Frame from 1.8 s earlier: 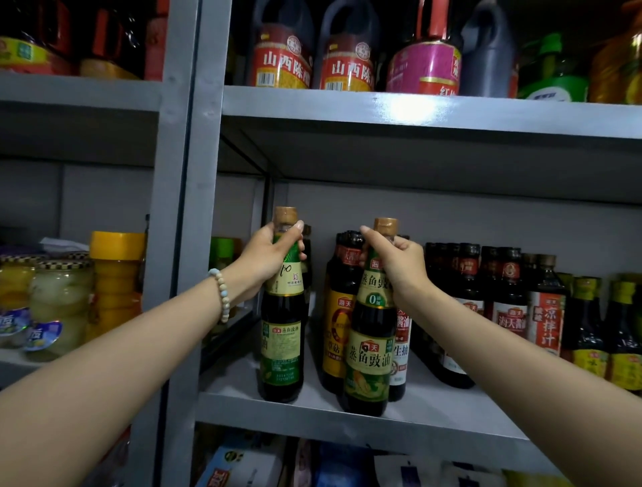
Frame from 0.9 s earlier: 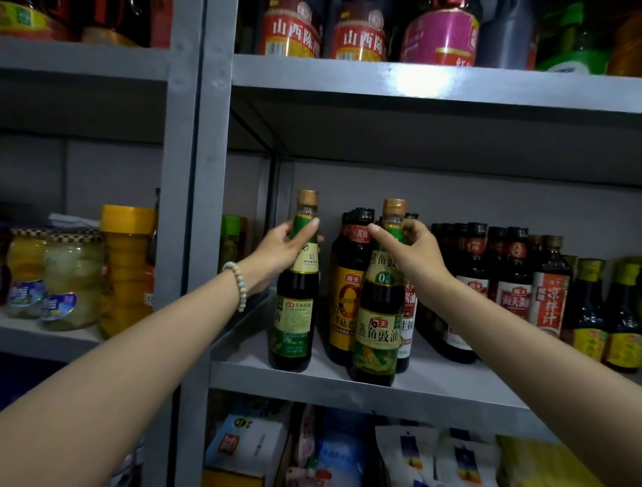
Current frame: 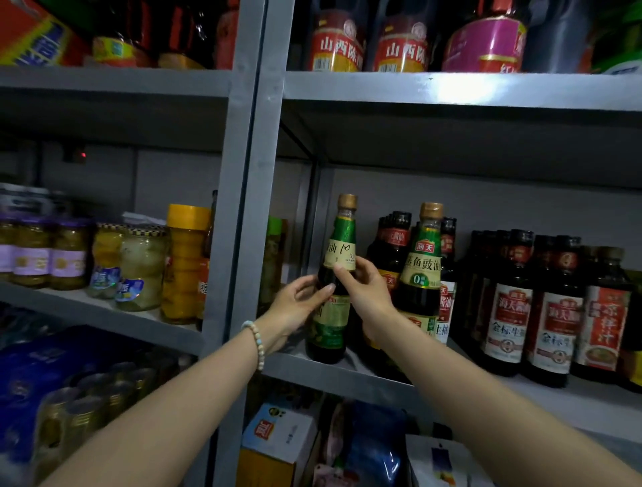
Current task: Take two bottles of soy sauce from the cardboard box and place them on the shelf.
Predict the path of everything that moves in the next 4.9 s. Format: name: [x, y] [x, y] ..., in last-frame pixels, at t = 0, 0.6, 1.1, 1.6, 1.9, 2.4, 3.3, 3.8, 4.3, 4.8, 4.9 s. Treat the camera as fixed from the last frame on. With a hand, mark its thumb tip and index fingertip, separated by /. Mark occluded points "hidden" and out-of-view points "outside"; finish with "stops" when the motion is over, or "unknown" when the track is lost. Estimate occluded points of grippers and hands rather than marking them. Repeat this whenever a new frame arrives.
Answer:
tall green-label soy sauce bottle: [335, 283] [332, 283] [320, 275] [330, 272] [331, 270] [331, 268] stops
left hand: [333, 286]/[324, 275] [332, 295]/[333, 286] [326, 289]/[313, 274] [333, 287]/[319, 273] [334, 285]/[320, 273] [335, 284]/[321, 270] [335, 293]/[323, 276] [334, 292]/[323, 276] [329, 293]/[317, 277] [345, 243]/[337, 240] [363, 245]/[358, 241]
right hand: [335, 265]/[346, 256] [339, 266]/[341, 258] [328, 270]/[337, 264] [329, 231]/[342, 228] [331, 232]/[342, 228] [331, 232]/[343, 228] [335, 233]/[344, 229] [328, 239]/[345, 229] [331, 229]/[345, 223] [384, 158]/[393, 141] [411, 167]/[422, 147]

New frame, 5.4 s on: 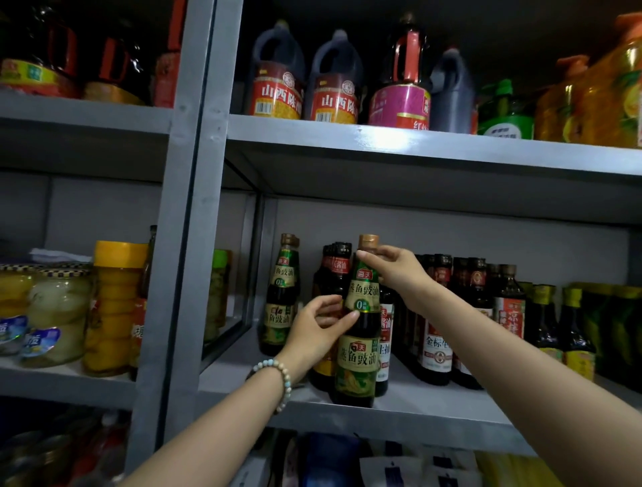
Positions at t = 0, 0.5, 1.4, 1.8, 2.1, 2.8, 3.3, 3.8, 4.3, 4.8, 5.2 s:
tall green-label soy sauce bottle: [360, 325] [363, 321] [272, 305] [276, 312] [277, 312] [279, 309] [282, 306] [282, 305] [283, 304] [282, 304] [282, 297]
left hand: [357, 312]/[344, 296] [373, 333]/[346, 308] [276, 306]/[258, 284] [278, 312]/[260, 294] [279, 314]/[262, 296] [279, 336]/[264, 315] [280, 332]/[265, 313] [280, 332]/[265, 310] [280, 331]/[264, 312] [268, 315]/[256, 306] [273, 375]/[273, 352]
right hand: [358, 253]/[359, 251] [361, 250]/[362, 247] [271, 228]/[273, 223] [272, 242]/[277, 238] [273, 245]/[282, 238] [267, 285]/[285, 274] [272, 284]/[288, 276] [273, 284]/[288, 275] [272, 284]/[287, 275] [282, 286]/[290, 282] [344, 376]/[349, 357]

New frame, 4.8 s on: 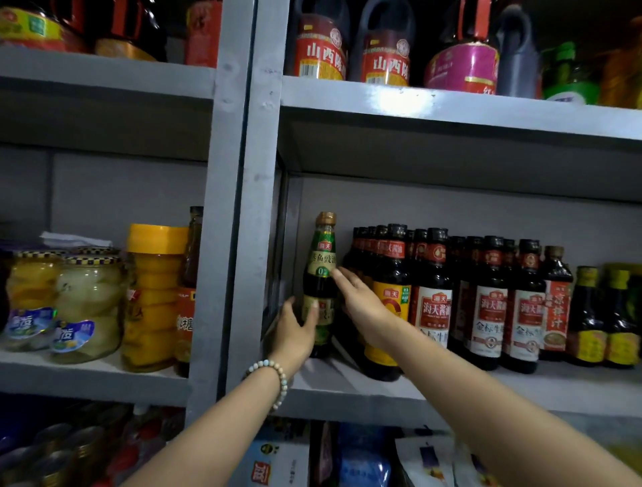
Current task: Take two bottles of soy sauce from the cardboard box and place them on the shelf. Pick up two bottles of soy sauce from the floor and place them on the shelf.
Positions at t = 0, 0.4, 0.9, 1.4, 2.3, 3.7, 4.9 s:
left hand: [316, 302]/[298, 292] [343, 369]/[331, 342] outside outside outside outside outside
right hand: [334, 272]/[335, 267] [419, 368]/[414, 346] outside outside outside outside outside

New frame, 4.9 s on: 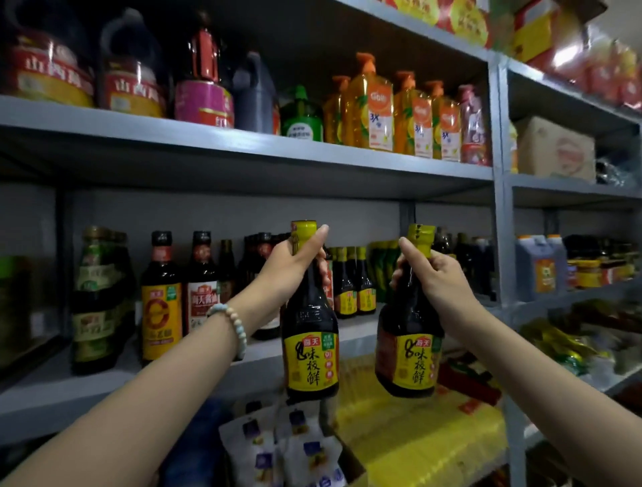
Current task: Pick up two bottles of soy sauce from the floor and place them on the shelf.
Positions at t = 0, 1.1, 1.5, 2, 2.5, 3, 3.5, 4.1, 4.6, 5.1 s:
small yellow-label soy sauce bottle: [309, 321] [368, 289] [372, 290] [371, 292] [369, 292] [367, 291] [364, 290] stops
small yellow-label soy sauce bottle: [411, 319] [391, 286] [391, 290] [390, 291] [390, 290] [388, 289] [383, 289] [377, 289] stops
left hand: [327, 225]/[326, 258] [359, 249]/[360, 263] [369, 250]/[366, 264] [374, 271]/[360, 273] [368, 298]/[351, 287] [368, 294]/[348, 284] [365, 293]/[346, 281] [363, 292]/[346, 282] [363, 293]/[343, 281] [362, 288]/[337, 282]
right hand: [400, 241]/[399, 263] [378, 252]/[376, 259] [379, 258]/[375, 263] [378, 262]/[374, 266] [395, 292]/[384, 282] [390, 291]/[387, 279] [385, 290]/[382, 280] [380, 289]/[374, 281] stops

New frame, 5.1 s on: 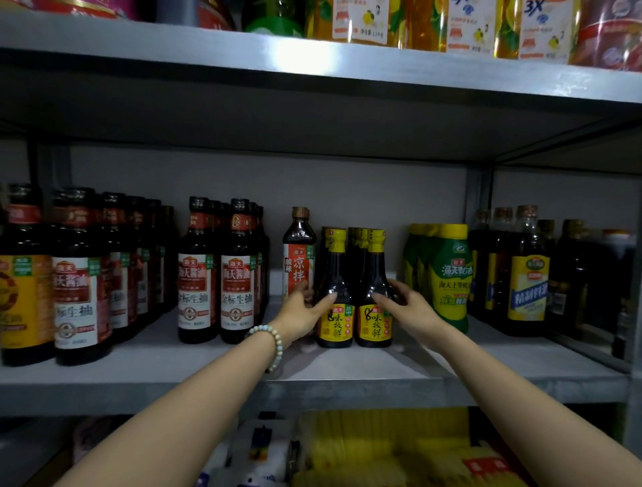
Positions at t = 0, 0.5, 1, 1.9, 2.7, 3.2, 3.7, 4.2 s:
left hand: [336, 294]/[312, 278] [278, 319]/[272, 291] outside/[152, 472] outside outside outside outside outside
right hand: [372, 296]/[382, 280] [338, 314]/[371, 286] outside/[268, 459] outside outside outside outside outside

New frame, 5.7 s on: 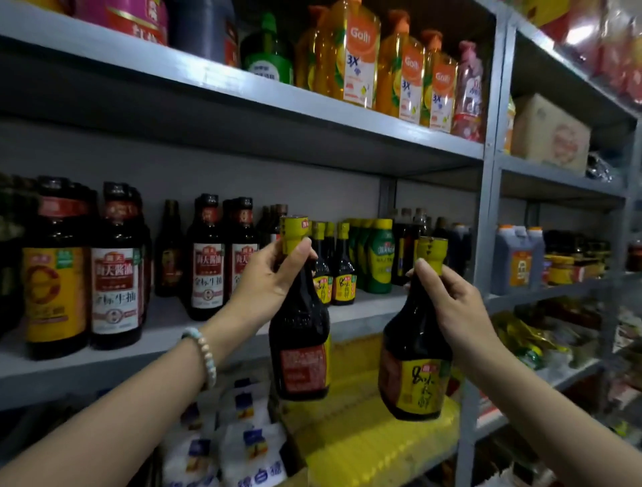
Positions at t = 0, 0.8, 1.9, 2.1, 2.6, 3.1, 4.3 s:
small yellow-label soy sauce bottle: [300, 319] [327, 261] [345, 276] [343, 276] stops
small yellow-label soy sauce bottle: [417, 339] [375, 260] [373, 274] [373, 274] [368, 276] stops
left hand: [316, 239]/[316, 260] [327, 212]/[334, 215] [356, 244]/[346, 240] [356, 285]/[322, 247] [348, 288]/[319, 256] [348, 286]/[318, 257] [343, 287]/[319, 257]
right hand: [419, 266]/[404, 280] [372, 217]/[363, 224] [362, 247]/[355, 247] [368, 282]/[368, 267] [367, 291]/[363, 268] [363, 288]/[359, 266] [363, 288]/[361, 265]

